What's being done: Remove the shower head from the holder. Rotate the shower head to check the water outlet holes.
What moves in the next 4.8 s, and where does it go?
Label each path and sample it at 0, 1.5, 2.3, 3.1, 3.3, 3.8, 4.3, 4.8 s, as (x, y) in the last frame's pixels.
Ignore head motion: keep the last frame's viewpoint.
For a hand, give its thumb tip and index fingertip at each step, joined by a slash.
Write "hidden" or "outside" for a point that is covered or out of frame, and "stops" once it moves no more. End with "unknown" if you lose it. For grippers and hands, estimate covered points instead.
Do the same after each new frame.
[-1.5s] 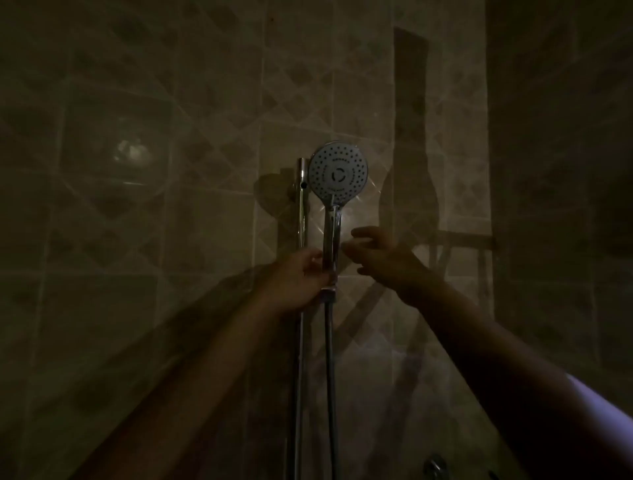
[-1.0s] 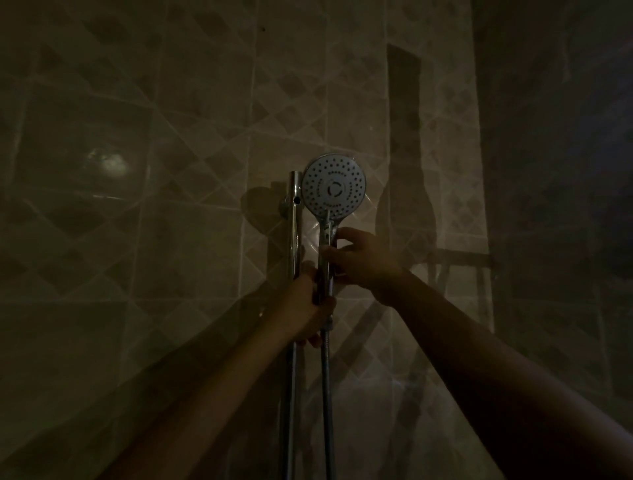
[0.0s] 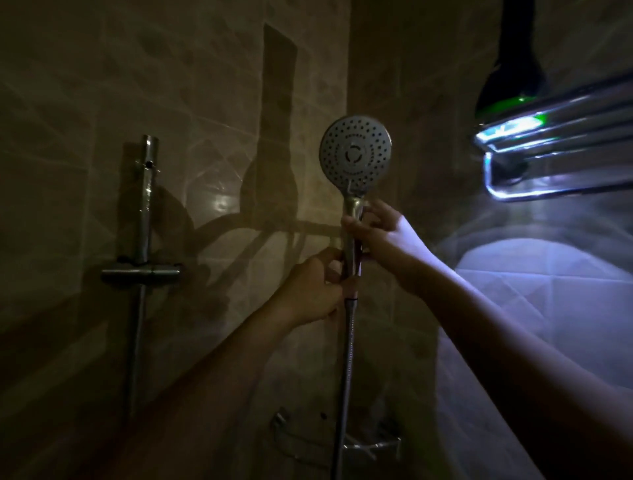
chrome handheld shower head: (354, 180) outside outside outside outside outside outside outside
flexible metal shower hose: (344, 391) hidden outside outside outside outside outside outside
left hand: (360, 275)/(358, 262) outside outside outside outside outside outside outside
right hand: (344, 219)/(348, 215) outside outside outside outside outside outside outside

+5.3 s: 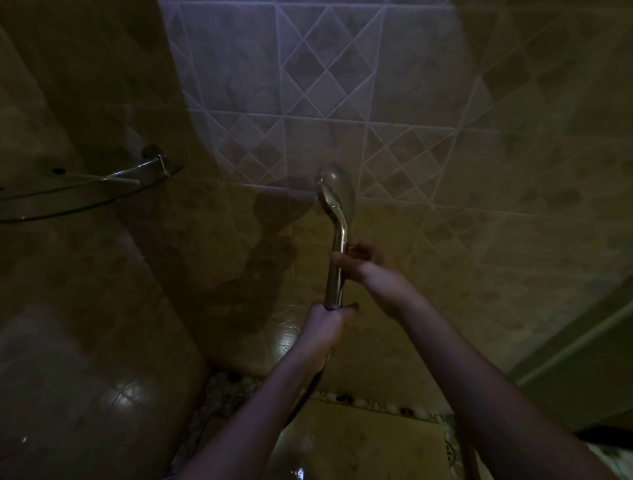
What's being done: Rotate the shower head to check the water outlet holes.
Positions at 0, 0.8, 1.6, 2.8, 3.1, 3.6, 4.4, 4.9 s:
chrome handheld shower head: (338, 214) (334, 206) (334, 210) (337, 211) (331, 208) (338, 203) (335, 201) (335, 198)
right hand: (333, 258)/(336, 254) (326, 260)/(332, 238) (316, 259)/(331, 249) (317, 260)/(336, 239) (323, 260)/(325, 250) (324, 248)/(327, 242) (329, 242)/(324, 242) (325, 246)/(329, 232)

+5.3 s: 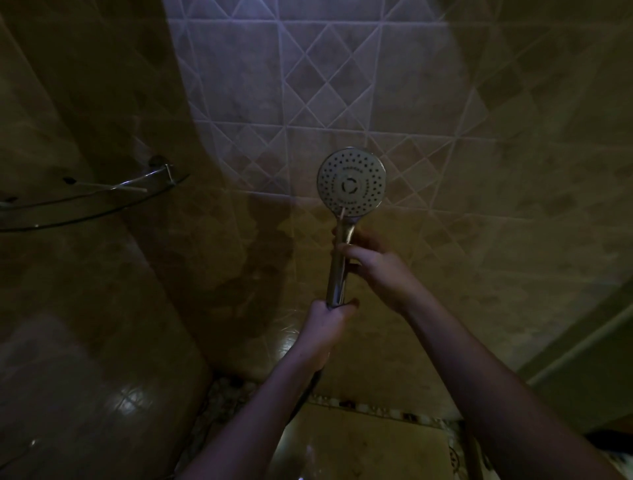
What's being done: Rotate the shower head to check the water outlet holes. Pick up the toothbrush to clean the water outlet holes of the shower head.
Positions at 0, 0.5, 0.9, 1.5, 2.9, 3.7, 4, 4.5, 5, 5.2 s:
chrome handheld shower head: (349, 203) (353, 207) (347, 208) (345, 195) (298, 364) (302, 442) (290, 418) (257, 363) (168, 290) (108, 244)
flexible metal shower hose: (307, 395) (306, 401) (306, 399) (303, 382) outside outside outside outside stops
left hand: (357, 305)/(356, 309) (357, 307)/(360, 312) (357, 308)/(359, 313) (351, 292)/(350, 299) (271, 412)/(265, 418) (289, 475)/(289, 478) (287, 455)/(288, 450) (269, 415)/(269, 409) (201, 360)/(197, 349) (144, 329)/(141, 322)
right hand: (336, 248)/(334, 237) (324, 253)/(331, 240) (322, 259)/(341, 238) (323, 241)/(329, 228) (298, 383)/(295, 372) (305, 460)/(301, 455) (293, 436)/(287, 431) (259, 388)/(257, 386) (176, 327)/(180, 323) (121, 286)/(119, 281)

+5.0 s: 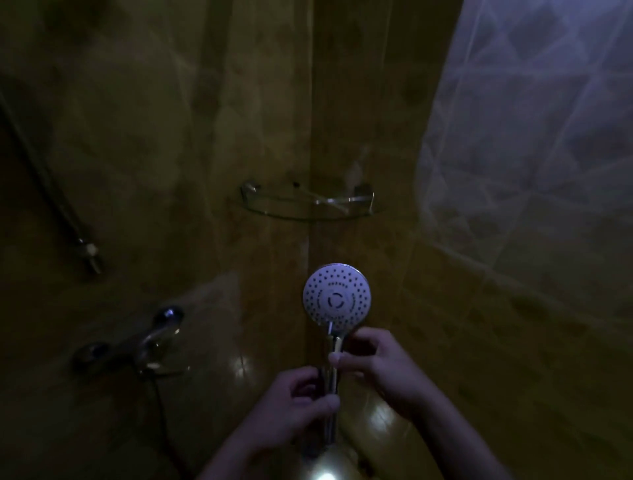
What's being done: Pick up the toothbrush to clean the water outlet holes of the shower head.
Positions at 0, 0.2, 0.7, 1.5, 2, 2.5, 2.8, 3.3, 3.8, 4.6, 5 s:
chrome handheld shower head: (336, 318) (315, 257) (264, 191) (281, 198) (367, 278) (456, 389) (476, 422) (467, 412) (448, 406) (435, 408) (439, 421)
pale toothbrush with dark bristles: (320, 198) (320, 198) (328, 185) (344, 158) (434, 243) (502, 403) (512, 434) (541, 391) (483, 419) (523, 383) (494, 409)
left hand: (335, 406)/(335, 390) (307, 347)/(308, 340) (259, 257)/(261, 262) (284, 264)/(281, 233) (373, 360)/(363, 300) (447, 436)/(448, 422) (464, 453)/(463, 464) (452, 440)/(451, 451) (435, 437)/(441, 451) (424, 443)/(426, 457) (428, 454)/(428, 470)
right hand: (332, 361)/(334, 357) (312, 300)/(310, 294) (319, 186)/(316, 183) (340, 171)/(331, 173) (440, 262)/(422, 272) (518, 415)/(545, 466) (527, 443)/outside (550, 404)/(566, 439) (506, 438)/(510, 460) (531, 400)/(532, 420) (510, 429)/(522, 460)

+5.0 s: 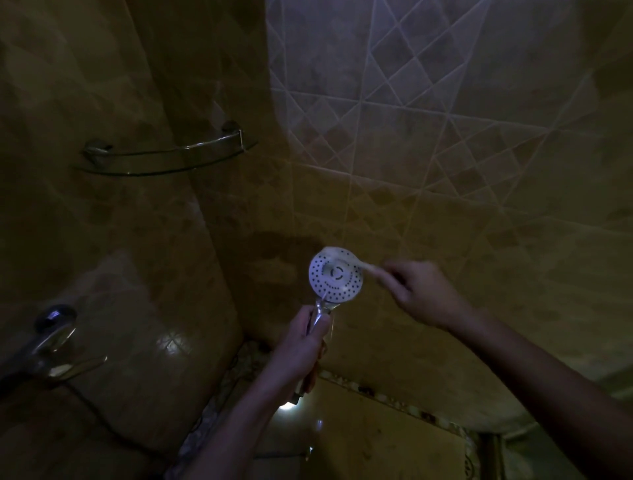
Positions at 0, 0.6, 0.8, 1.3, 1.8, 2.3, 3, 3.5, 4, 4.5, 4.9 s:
chrome handheld shower head: (331, 290) (327, 295) (325, 298) (325, 297) (320, 301) (314, 300) (312, 294) (311, 296) (309, 296) stops
pale toothbrush with dark bristles: (360, 264) (360, 276) (372, 268) (353, 297) (348, 306) (364, 275) (350, 300) (364, 277) (363, 296) (346, 325) (363, 284)
left hand: (328, 314)/(330, 324) (325, 320)/(328, 330) (321, 321)/(325, 331) (321, 322)/(324, 334) (317, 324)/(320, 337) (312, 325)/(316, 336) (312, 317)/(316, 329) (312, 319)/(316, 328) (310, 318)/(314, 329) (307, 321)/(312, 334) (304, 323)/(307, 335)
right hand: (372, 272)/(380, 288) (373, 282)/(383, 295) (379, 275)/(388, 286) (360, 301)/(369, 312) (359, 309)/(369, 321) (371, 286)/(377, 301) (362, 305)/(369, 317) (373, 286)/(378, 302) (373, 303)/(384, 315) (362, 329)/(372, 339) (371, 296)/(382, 310)

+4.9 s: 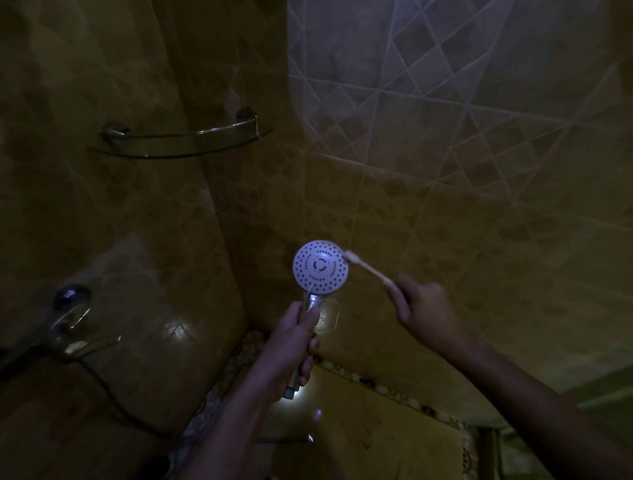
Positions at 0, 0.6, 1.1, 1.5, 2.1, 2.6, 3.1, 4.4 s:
chrome handheld shower head: (318, 283) (317, 288) (320, 292) (318, 288) (316, 288) (311, 287) (309, 291) (297, 284)
pale toothbrush with dark bristles: (377, 272) (374, 266) (351, 302) (372, 256) (361, 253) (328, 294) (333, 260) (323, 284)
left hand: (318, 308)/(320, 320) (315, 310)/(318, 325) (316, 316)/(318, 328) (315, 311)/(315, 326) (313, 310)/(315, 321) (306, 312)/(310, 318) (303, 315)/(305, 326) (293, 308)/(296, 321)
right hand: (384, 284)/(394, 298) (383, 276)/(389, 292) (364, 304)/(377, 313) (380, 263)/(387, 279) (369, 261)/(377, 275) (340, 296)/(354, 302) (343, 265)/(355, 277) (334, 289)/(347, 299)

